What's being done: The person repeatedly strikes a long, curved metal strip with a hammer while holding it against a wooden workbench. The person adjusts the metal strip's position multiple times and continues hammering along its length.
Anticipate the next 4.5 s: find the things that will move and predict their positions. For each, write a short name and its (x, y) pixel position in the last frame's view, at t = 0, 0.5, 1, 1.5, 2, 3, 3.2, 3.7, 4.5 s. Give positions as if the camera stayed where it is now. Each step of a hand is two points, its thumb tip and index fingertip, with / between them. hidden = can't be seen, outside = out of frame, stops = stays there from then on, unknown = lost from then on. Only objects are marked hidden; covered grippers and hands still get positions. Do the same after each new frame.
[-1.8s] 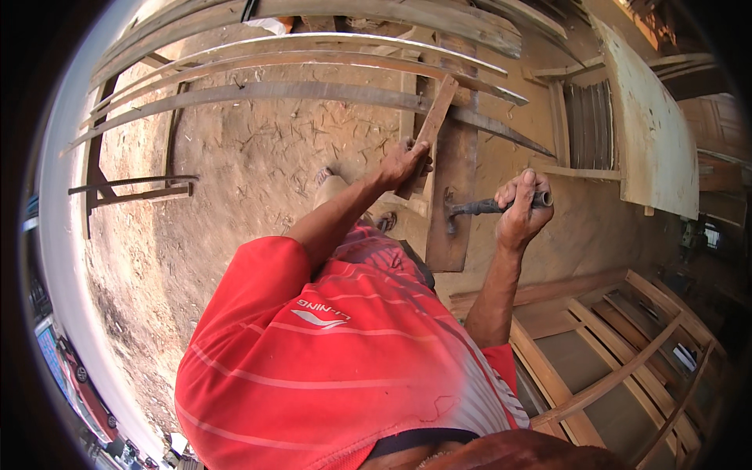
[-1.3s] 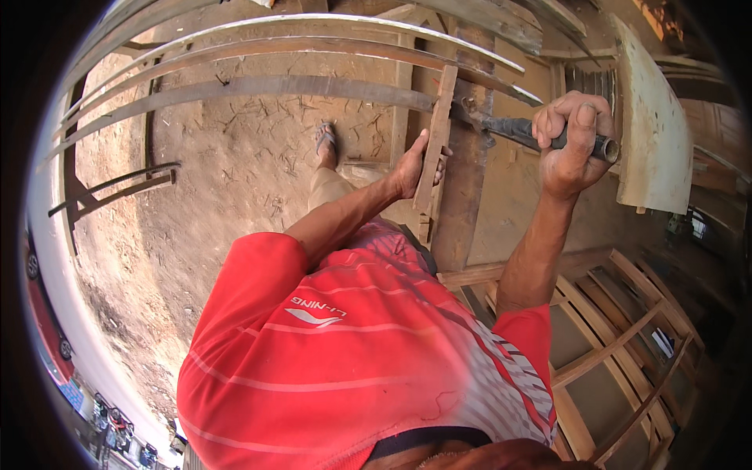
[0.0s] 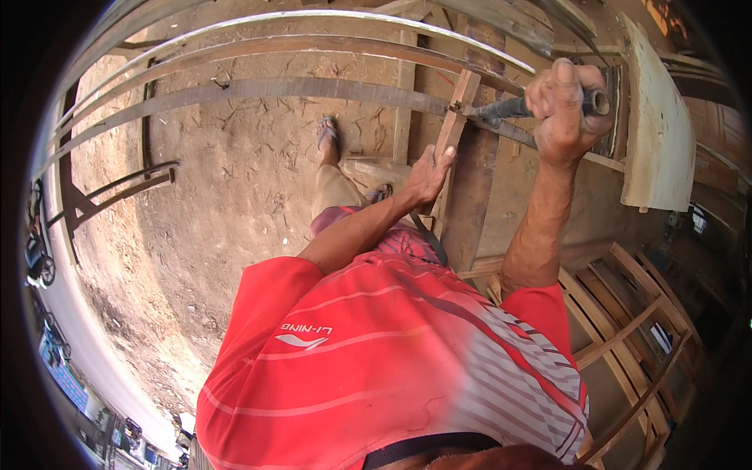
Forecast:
claw hammer with dark pipe handle: (515, 107) (537, 125) (548, 140) (546, 156) (507, 211) (151, 87) (151, 69) (170, 64) (191, 67)
short reddish wooden block: (452, 127) (454, 131) (455, 129) (465, 140) (434, 124) (262, 91) (264, 94) (263, 97) (246, 95)
left hand: (453, 148)/(440, 160) (455, 150)/(440, 158) (456, 153)/(438, 157) (463, 156)/(450, 161) (431, 158)/(414, 154) (258, 112)/(269, 121) (263, 110)/(266, 107) (267, 116)/(256, 127) (223, 111)/(267, 125)
right hand: (527, 59)/(527, 83) (589, 110)/(572, 125) (608, 119)/(593, 131) (638, 186)/(624, 189) (583, 228)/(568, 230) unknown

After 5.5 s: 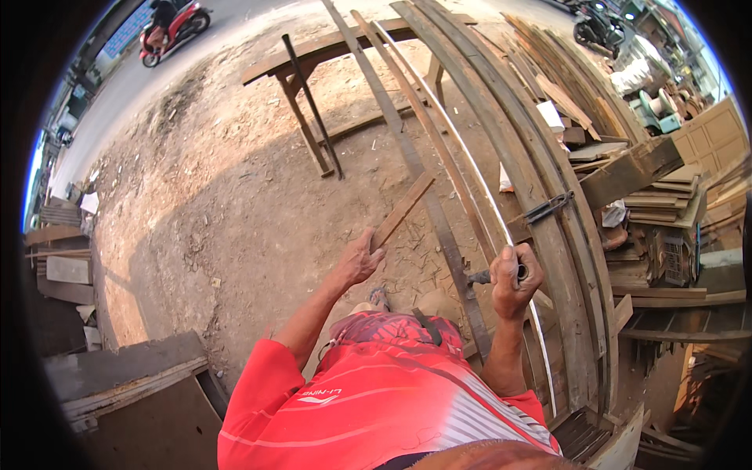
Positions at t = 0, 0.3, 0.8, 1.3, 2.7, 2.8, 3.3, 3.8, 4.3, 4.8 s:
claw hammer with dark pipe handle: (486, 276) (506, 274) (496, 220) (464, 137) (417, 114) (417, 136) (443, 163) (429, 165) (424, 125) (429, 119)
short reddish wooden block: (397, 215) (411, 187) (399, 166) (401, 158) (390, 161) (390, 161) (390, 154) (387, 168) (360, 133) (366, 88)
left hand: (386, 249)/(374, 237) (396, 216)/(384, 208) (391, 177)/(380, 180) (384, 164)/(379, 169) (373, 180)/(366, 172) (379, 174)/(369, 168) (391, 159)/(388, 178) (376, 189)/(363, 179) (351, 154)/(343, 147) (360, 103)/(351, 98)
right hand: (508, 248)/(505, 268) (497, 255)/(498, 266) (490, 216)/(488, 222) (505, 106)/(495, 120) (410, 118)/(422, 126) (409, 166)/(425, 166) (449, 168)/(455, 178) (430, 143)/(434, 160) (418, 110)/(419, 127) (427, 101)/(428, 116)

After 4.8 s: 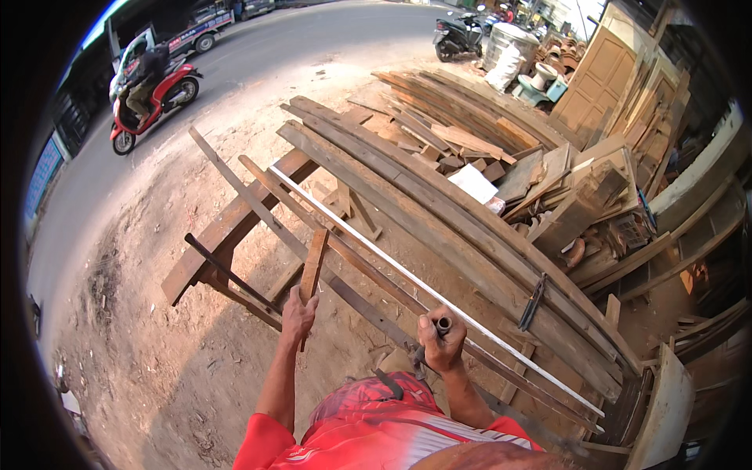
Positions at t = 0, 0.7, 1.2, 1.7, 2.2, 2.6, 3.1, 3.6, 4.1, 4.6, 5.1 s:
claw hammer with dark pipe handle: (434, 336) (324, 244) (261, 196) (243, 179) (270, 234) (323, 267) (353, 274) (356, 286) (393, 256) (319, 217) (242, 162)
short reddish wooden block: (311, 273) (284, 257) (282, 251) (281, 254) (276, 255) (294, 266) (323, 301) (265, 239) (330, 297) (278, 245) (268, 222)
long gray wooden strip: (341, 288) (341, 288) (341, 288) (341, 288) (341, 288) (341, 288) (341, 288) (325, 279) (367, 311) (335, 280) (335, 280)
left hand: (315, 296)/(300, 290) (285, 272)/(271, 268) (283, 268)/(272, 266) (283, 266)/(269, 268) (278, 266)/(269, 273) (299, 274)/(301, 284) (311, 329)/(296, 315) (278, 231)/(278, 238) (351, 299)/(345, 304) (286, 258)/(272, 255) (270, 237)/(261, 231)
right hand: (422, 317)/(426, 328) (337, 201)/(341, 211) (236, 141)/(245, 150) (233, 158)/(244, 172) (273, 237)/(286, 245) (313, 261)/(324, 271) (363, 245)/(374, 264) (379, 255)/(390, 276) (430, 221)/(429, 245) (351, 171)/(356, 193) (236, 119)/(243, 132)

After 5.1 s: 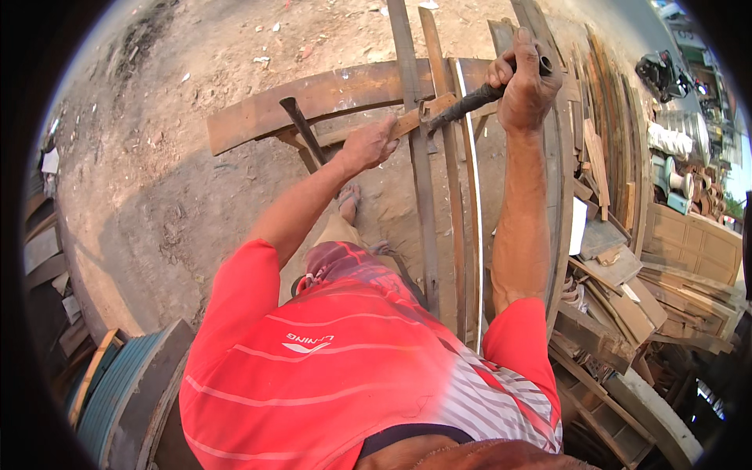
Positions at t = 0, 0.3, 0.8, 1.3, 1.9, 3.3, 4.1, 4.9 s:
claw hammer with dark pipe handle: (472, 101) (464, 69) (493, 160) (502, 310) (405, 421) (436, 380) (472, 424) (477, 379)
short reddish wooden block: (407, 122) (412, 125) (398, 120) (395, 166) (407, 300) (417, 221) (481, 277) (493, 321)
long gray wooden strip: (427, 223) (427, 223) (427, 223) (427, 223) (427, 223) (432, 330) (435, 324) (435, 324)
left hand: (396, 143)/(390, 124) (399, 145)/(391, 129) (393, 140)/(380, 122) (403, 192)/(397, 189) (386, 315)/(399, 303) (450, 242)/(430, 240) (470, 304)/(490, 290) (499, 331)/(519, 324)
right hand: (524, 37)/(512, 60) outside (531, 189)/(518, 192) (492, 325)/(473, 323) (407, 400)/(400, 402) (447, 381)/(446, 378) (486, 434)/(481, 423) (457, 401)/(451, 394)

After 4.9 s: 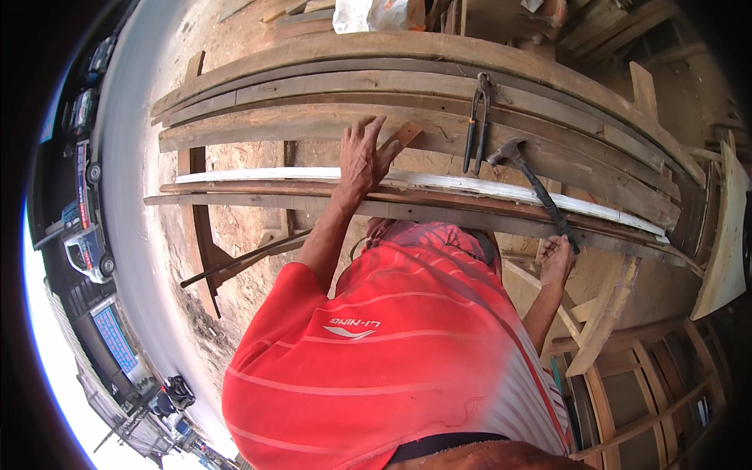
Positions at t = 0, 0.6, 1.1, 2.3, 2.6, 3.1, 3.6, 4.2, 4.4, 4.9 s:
short reddish wooden block: (388, 150) (372, 170) stops
long dark brown wooden strip: (405, 66) (405, 66) (405, 66) (405, 66) (468, 67) (423, 59) (413, 57) (394, 115) (448, 185) (417, 271)
left hand: (397, 147)/(384, 116) (425, 91)/(413, 69) (427, 103)/(411, 77) (437, 94)/(414, 79) (406, 70)/(395, 56) (389, 72)/(378, 61) (344, 66)/(342, 58) (320, 126)/(316, 108) (317, 181)/(314, 161) (339, 259)/(334, 242)
right hand: (567, 236)/(552, 237) (524, 190)/(536, 176) (536, 169)/(553, 157) (547, 97)/(554, 84) (545, 103)/(549, 86) (554, 99)/(555, 80) (588, 109)/(596, 89) (577, 190)/(590, 171) (550, 219)/(564, 205) (513, 293)/(523, 288)

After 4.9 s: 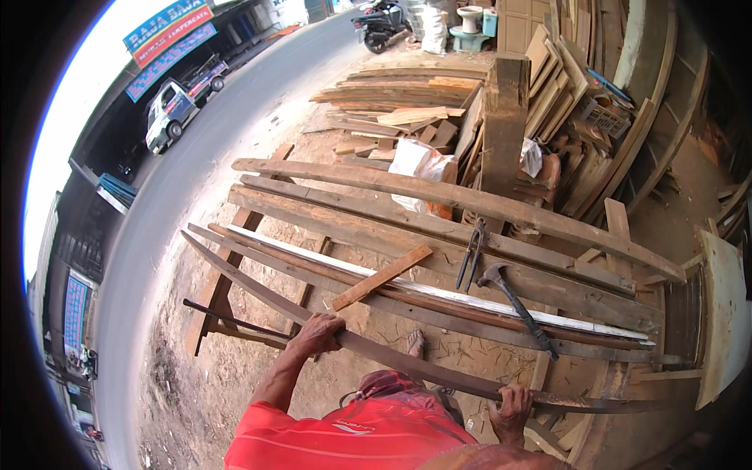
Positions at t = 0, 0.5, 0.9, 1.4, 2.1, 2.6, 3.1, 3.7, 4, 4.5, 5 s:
claw hammer with dark pipe handle: (518, 305) (518, 305) (518, 305) (513, 303) (563, 455) (536, 460) (512, 421) (536, 447) (527, 443) (534, 444) (560, 462)
short reddish wooden block: (382, 277) (382, 277) (382, 277) (393, 265) (385, 273) stops
long dark brown wooden strip: (405, 363) (406, 378) (420, 383) (420, 383) (468, 394) (444, 380) (433, 384) (461, 395) stops
left hand: (339, 345)/(340, 329) (358, 365)/(355, 345) (365, 310)/(361, 288) (363, 284)/(359, 270) (453, 395)/(474, 365) (415, 383)/(416, 370) (423, 390)/(418, 378) stops
right hand: (493, 401)/(502, 392) (476, 410)/(489, 404) (515, 354)/(533, 344) (517, 330)/(528, 323) (556, 435)/(550, 436) (527, 453)/(538, 453) (489, 418)/(492, 419) (513, 443)/(516, 441) (490, 443)/(495, 444) (507, 443)/(513, 441) (545, 448)/(551, 456)

